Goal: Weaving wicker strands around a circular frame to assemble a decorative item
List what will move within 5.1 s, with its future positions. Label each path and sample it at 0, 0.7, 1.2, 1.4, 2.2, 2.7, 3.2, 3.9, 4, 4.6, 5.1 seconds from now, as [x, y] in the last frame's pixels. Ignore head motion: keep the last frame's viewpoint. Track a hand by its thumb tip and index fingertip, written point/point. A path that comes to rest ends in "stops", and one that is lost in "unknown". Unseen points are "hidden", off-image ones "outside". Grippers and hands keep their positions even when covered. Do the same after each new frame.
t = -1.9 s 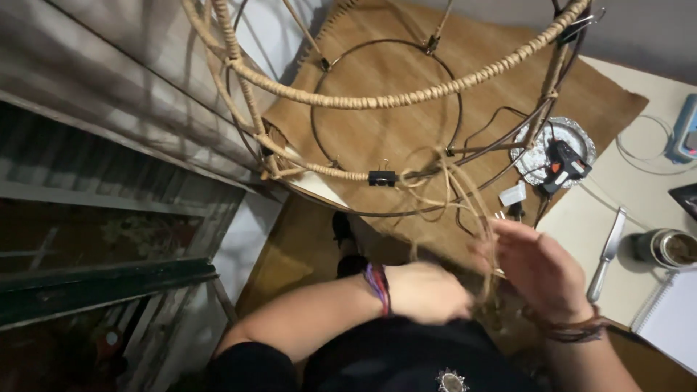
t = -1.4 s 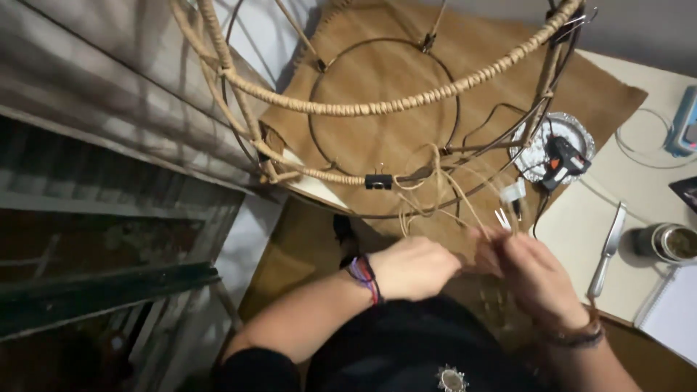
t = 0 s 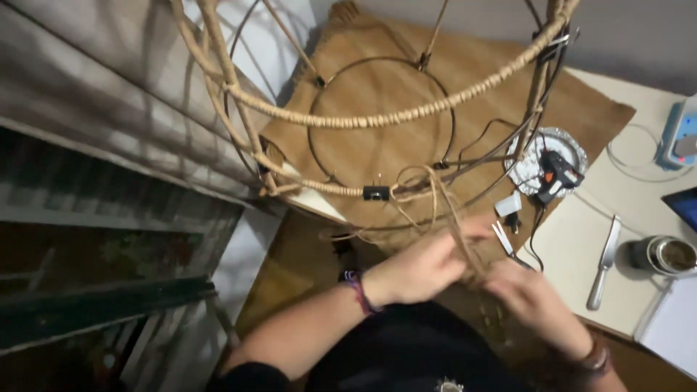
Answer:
long tan wicker strand: [441, 212] [429, 213] [434, 206] [447, 206] [438, 227] [448, 210] [451, 209] [444, 206] [454, 208] [476, 187] [476, 199]
left hand: [469, 257]/[492, 233] [450, 301]/[441, 306] [461, 258]/[493, 228] [464, 256]/[487, 252] [450, 252]/[493, 213] [451, 250]/[481, 238] [469, 294]/[477, 236] [493, 274]/[507, 289] [468, 295]/[476, 304] [465, 237]/[451, 188] [446, 204]/[424, 154]
right hand: [489, 285]/[481, 287] [524, 254]/[484, 249] [492, 264]/[471, 275] [488, 281]/[476, 240] [473, 292]/[461, 286] [473, 292]/[466, 290] [507, 186]/[506, 173] [485, 266]/[466, 262] [510, 241]/[460, 236] [583, 258]/[562, 270] [526, 261]/[511, 273]

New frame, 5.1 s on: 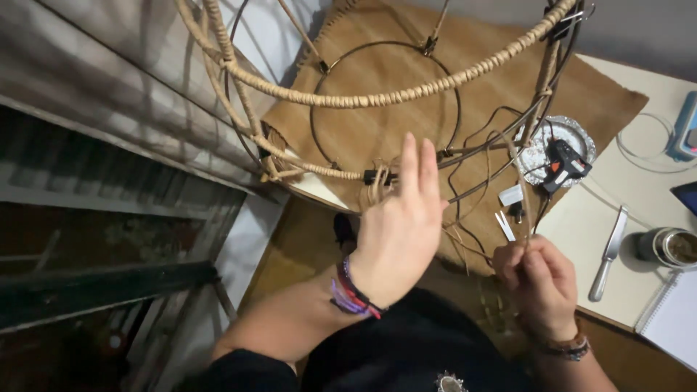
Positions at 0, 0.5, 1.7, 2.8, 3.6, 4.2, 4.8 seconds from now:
long tan wicker strand: [479, 191] [490, 190] [427, 201] [434, 202] [452, 195] [468, 194] [459, 212]
left hand: [448, 196]/[426, 145] [445, 164]/[421, 136] [485, 274]/[480, 288] [452, 269]/[483, 234] [460, 203]/[465, 185] [466, 228]/[486, 229] [456, 192]/[475, 170]
right hand: [529, 254]/[513, 266] [519, 245]/[505, 260] [465, 263]/[456, 238] [499, 263]/[490, 281] [455, 257]/[451, 231] [458, 284]/[456, 271] [455, 278]/[457, 276]

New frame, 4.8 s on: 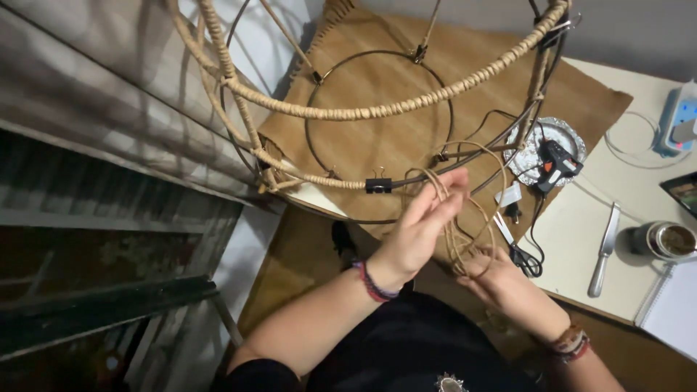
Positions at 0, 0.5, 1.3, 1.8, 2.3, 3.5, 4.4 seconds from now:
long tan wicker strand: [460, 218] [462, 220] [442, 216] [453, 222] [453, 213] [451, 212] [448, 224]
left hand: [457, 198]/[474, 176] [475, 276]/[453, 278] [450, 274]/[475, 257] [455, 253]/[471, 258] [468, 245]/[493, 233] [455, 282]/[447, 284] [428, 281]/[437, 282]
right hand: [458, 283]/[460, 281] [527, 256]/[516, 237] [487, 264]/[496, 289] [474, 278]/[471, 287] [474, 289]/[466, 289] [503, 245]/[471, 236] [516, 246]/[479, 236]

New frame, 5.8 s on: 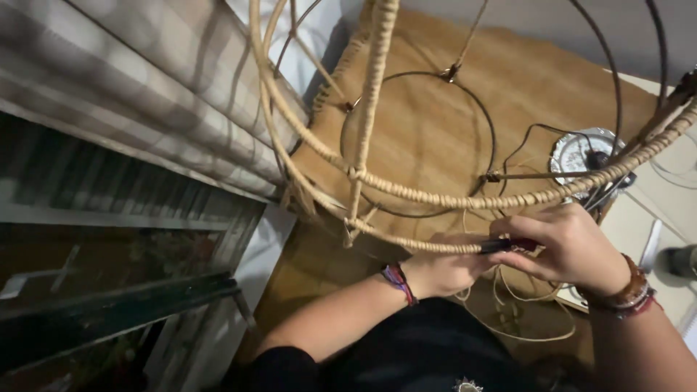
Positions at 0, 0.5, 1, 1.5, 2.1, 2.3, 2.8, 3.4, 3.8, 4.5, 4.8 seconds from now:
long tan wicker strand: [512, 292] [497, 270] [440, 277] [438, 279] [481, 260] [477, 265] [481, 271] [436, 274] [471, 273] [472, 282] [473, 268]
black binder clip: [494, 246] [464, 201] [395, 222] [335, 203] stops
wicker-wrapped circular metal frame: [452, 152] [450, 112] [401, 136] [404, 136] [418, 144] [412, 149] [425, 154] stops
left hand: [499, 258]/[506, 246] [466, 219]/[474, 222] [416, 235]/[419, 247] [399, 237]/[415, 240] [437, 212]/[435, 226] [435, 217]/[441, 214] [411, 233]/[421, 254] [446, 257]/[445, 283] [442, 262]/[431, 264] [432, 257]/[445, 261] [440, 269]/[427, 270]
right hand: [492, 257]/[495, 232] [459, 211]/[473, 186] [402, 230]/[401, 212] [337, 201]/[343, 192] [411, 216]/[403, 215] [418, 215]/[417, 216] [517, 325]/[537, 317] [429, 294]/[447, 251] [575, 273]/[561, 275] [535, 289]/[514, 279] [474, 288]/[451, 254]

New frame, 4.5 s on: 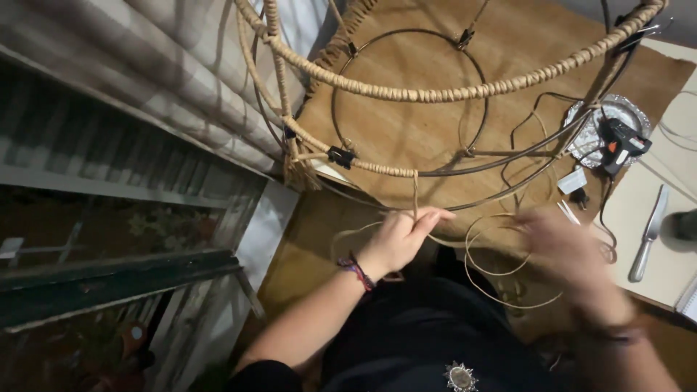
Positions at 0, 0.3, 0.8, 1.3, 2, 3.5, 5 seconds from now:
long tan wicker strand: [479, 240] [481, 223] [464, 238] [444, 232] [469, 211] [494, 225] [461, 193]
left hand: [438, 214]/[451, 219] [445, 228]/[432, 230] [389, 224]/[401, 230] [448, 111]/[451, 115] [425, 187]/[442, 180] [435, 212]/[423, 209] [409, 190]/[448, 179]
right hand: [545, 244]/[523, 236] [483, 241]/[458, 207] [552, 198]/[573, 142] [419, 158]/[442, 174] [567, 218]/[543, 228] [665, 184]/[658, 179] [452, 252]/[440, 262]

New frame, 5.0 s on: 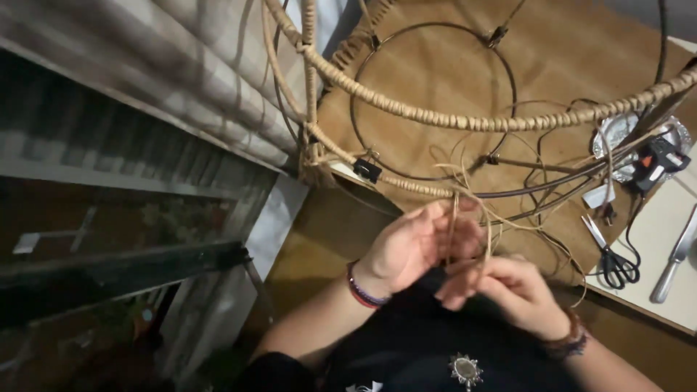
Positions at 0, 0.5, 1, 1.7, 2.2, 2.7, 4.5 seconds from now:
long tan wicker strand: [490, 223] [519, 236] [493, 241] [493, 227] [539, 240] [539, 230] [540, 224]
left hand: [434, 216]/[475, 206] [446, 203]/[459, 201] [500, 144]/[506, 128] [446, 207]/[487, 208] [461, 201]/[463, 206] [449, 167]/[448, 182] [453, 206]/[467, 211]

